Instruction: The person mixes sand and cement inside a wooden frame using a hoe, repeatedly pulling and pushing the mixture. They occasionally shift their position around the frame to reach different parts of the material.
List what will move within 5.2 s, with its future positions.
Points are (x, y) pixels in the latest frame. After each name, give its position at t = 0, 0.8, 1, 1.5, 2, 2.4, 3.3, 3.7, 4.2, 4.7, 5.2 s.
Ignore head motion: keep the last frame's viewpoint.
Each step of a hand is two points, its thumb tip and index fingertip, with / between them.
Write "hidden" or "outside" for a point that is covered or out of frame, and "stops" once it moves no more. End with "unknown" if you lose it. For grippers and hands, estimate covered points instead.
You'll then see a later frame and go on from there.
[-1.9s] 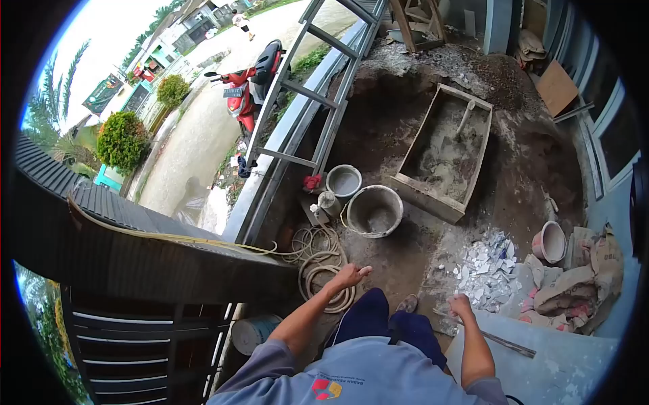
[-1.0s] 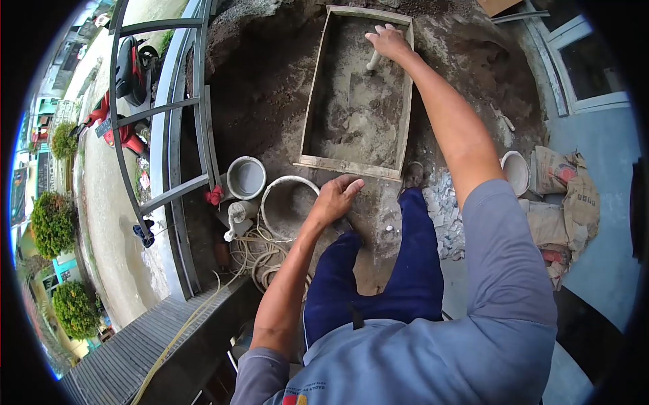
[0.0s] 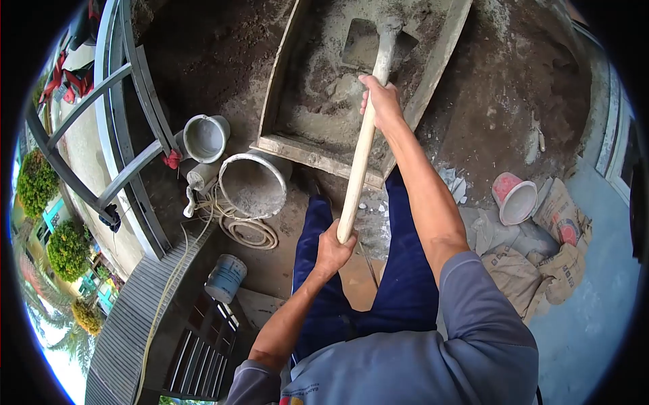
hoe with wooden handle: (371, 109) (372, 128) (349, 160) (358, 151) (347, 163) (313, 181) (304, 168) (268, 159) (288, 127) (282, 161) (328, 113)
left hand: (356, 233)/(349, 227) (352, 233)/(347, 227) (332, 247)/(327, 242) (346, 245)/(340, 241) (322, 275)/(316, 269) (299, 265)/(293, 263) (293, 269)/(287, 265) (274, 234)/(270, 233) (301, 227)/(294, 225) (293, 248)/(288, 247) (334, 223)/(328, 219)
right hand: (360, 77)/(366, 85) (380, 78)/(384, 88) (356, 126)/(358, 133) (367, 106)/(370, 113) (347, 129)/(348, 136) (323, 146)/(327, 154) (303, 137)/(310, 142) (287, 118)/(291, 122) (306, 74)/(311, 84) (293, 127)/(297, 133) (332, 64)/(341, 73)

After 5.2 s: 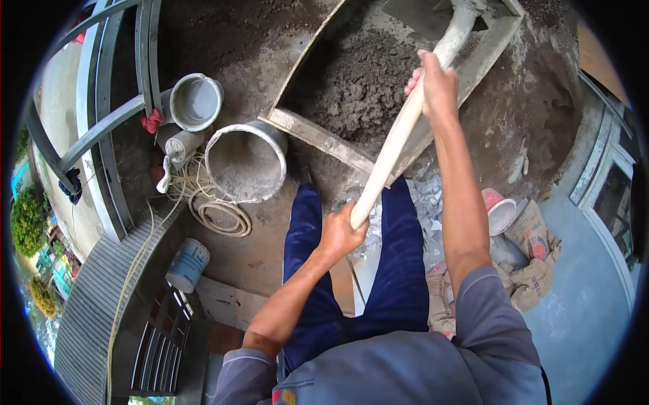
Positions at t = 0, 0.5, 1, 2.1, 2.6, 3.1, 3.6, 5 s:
hoe with wooden handle: (418, 101) (361, 153) (448, 117) (439, 122) (377, 167) (366, 154) (356, 154) (366, 171)
left hand: (364, 217)/(357, 212) (322, 240)/(312, 233) (402, 217)/(393, 213) (387, 222)/(380, 216) (358, 249)/(350, 244) (299, 267)/(289, 264) (348, 246)/(336, 245) (309, 278)/(302, 277)
right hand: (421, 53)/(420, 65) (366, 115)/(367, 123) (452, 72)/(450, 81) (445, 80)/(443, 88) (375, 130)/(379, 138) (371, 120)/(371, 128) (348, 118)/(353, 126) (369, 142)/(368, 148)

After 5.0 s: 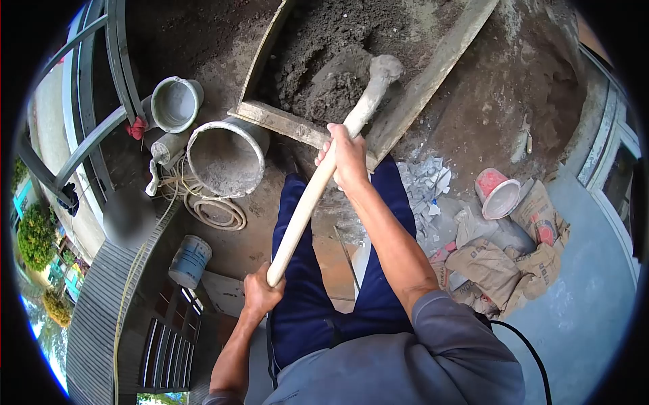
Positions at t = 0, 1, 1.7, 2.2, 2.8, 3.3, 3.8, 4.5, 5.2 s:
hoe with wooden handle: (332, 158) (357, 140) (392, 86) (365, 143) (297, 125) (386, 71) (293, 121) (308, 81) (339, 129)
left hand: (281, 274)/(275, 272) (335, 233)/(320, 228) (337, 222)/(331, 214) (356, 265)/(348, 257) (307, 228)/(301, 224) (335, 214)/(327, 206) (301, 225)/(292, 219) (279, 197)/(277, 188) (352, 263)/(337, 255)
right hand: (330, 126)/(332, 132) (353, 101)/(358, 110) (395, 27)/(399, 40) (354, 109)/(362, 117) (287, 88)/(292, 95) (387, 17)/(393, 29) (285, 85)/(289, 92) (313, 32)/(317, 43) (325, 87)/(333, 97)

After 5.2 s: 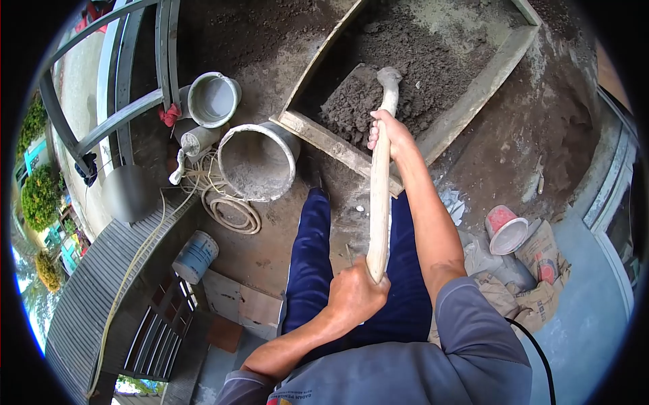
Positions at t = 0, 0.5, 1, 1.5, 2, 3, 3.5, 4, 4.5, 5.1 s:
hoe with wooden handle: (382, 154) (432, 122) (380, 153) (446, 149) (421, 117) (443, 166) (420, 103) (346, 148) (418, 156) (444, 92)
left hand: (380, 276)/(366, 267) (362, 231)/(362, 218) (370, 249)/(358, 240) (362, 275)/(356, 260) (346, 213)/(345, 206) (397, 316)/(378, 298) (347, 201)/(345, 192) (336, 242)/(327, 234) (429, 274)/(408, 263) (352, 188)/(352, 180)
right hand: (371, 112)/(377, 123) (446, 67)/(444, 77) (373, 117)/(378, 126) (458, 102)/(458, 115) (428, 75)/(426, 84) (443, 110)/(445, 125) (417, 70)/(415, 81) (342, 110)/(345, 119) (400, 110)/(407, 123) (436, 66)/(435, 74)

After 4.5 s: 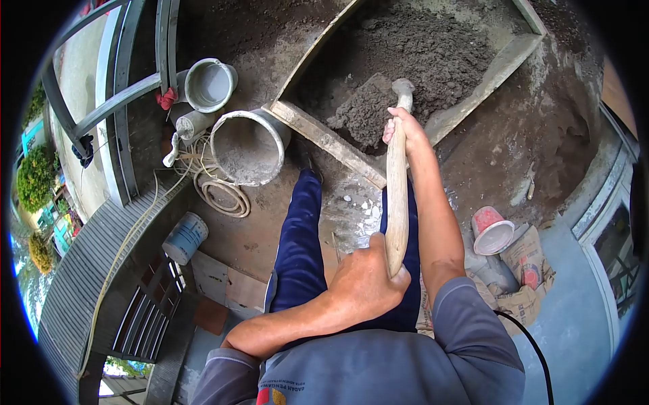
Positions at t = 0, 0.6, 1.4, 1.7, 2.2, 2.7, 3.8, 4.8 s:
hoe with wooden handle: (398, 154) (430, 93) (318, 132) (365, 143) (432, 109) (338, 81) (441, 127) (324, 115)
left hand: (396, 267)/(377, 255) (336, 180)/(336, 172) (301, 222)/(291, 212) (351, 261)/(334, 249) (332, 187)/(334, 180) (293, 170)/(291, 164) (341, 219)/(338, 210) (304, 205)/(293, 200)
right hand: (388, 107)/(393, 120) (423, 68)/(421, 76) (321, 95)/(325, 103) (363, 101)/(369, 113) (426, 85)/(423, 93) (343, 50)/(347, 59) (450, 98)/(448, 107) (325, 80)/(329, 88)

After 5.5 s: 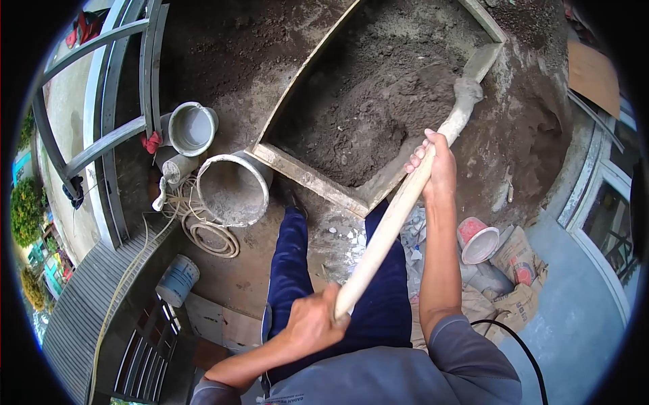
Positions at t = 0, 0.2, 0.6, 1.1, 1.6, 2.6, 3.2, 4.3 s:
hoe with wooden handle: (421, 172) (418, 136) (353, 137) (336, 161) (345, 170) (337, 118) (349, 166) (342, 90)
left hand: (341, 312)/(334, 296) (333, 226)/(337, 212) (302, 222)/(305, 213) (323, 240)/(308, 232) (279, 283)/(268, 265) (312, 202)/(305, 194) (311, 287)/(298, 267) (313, 175)/(304, 167)
right hand: (426, 129)/(425, 141) (418, 112)/(415, 123) (358, 109)/(358, 117) (335, 128)/(336, 134) (363, 127)/(364, 139) (341, 80)/(343, 87) (356, 128)/(357, 139) (345, 56)/(346, 64)

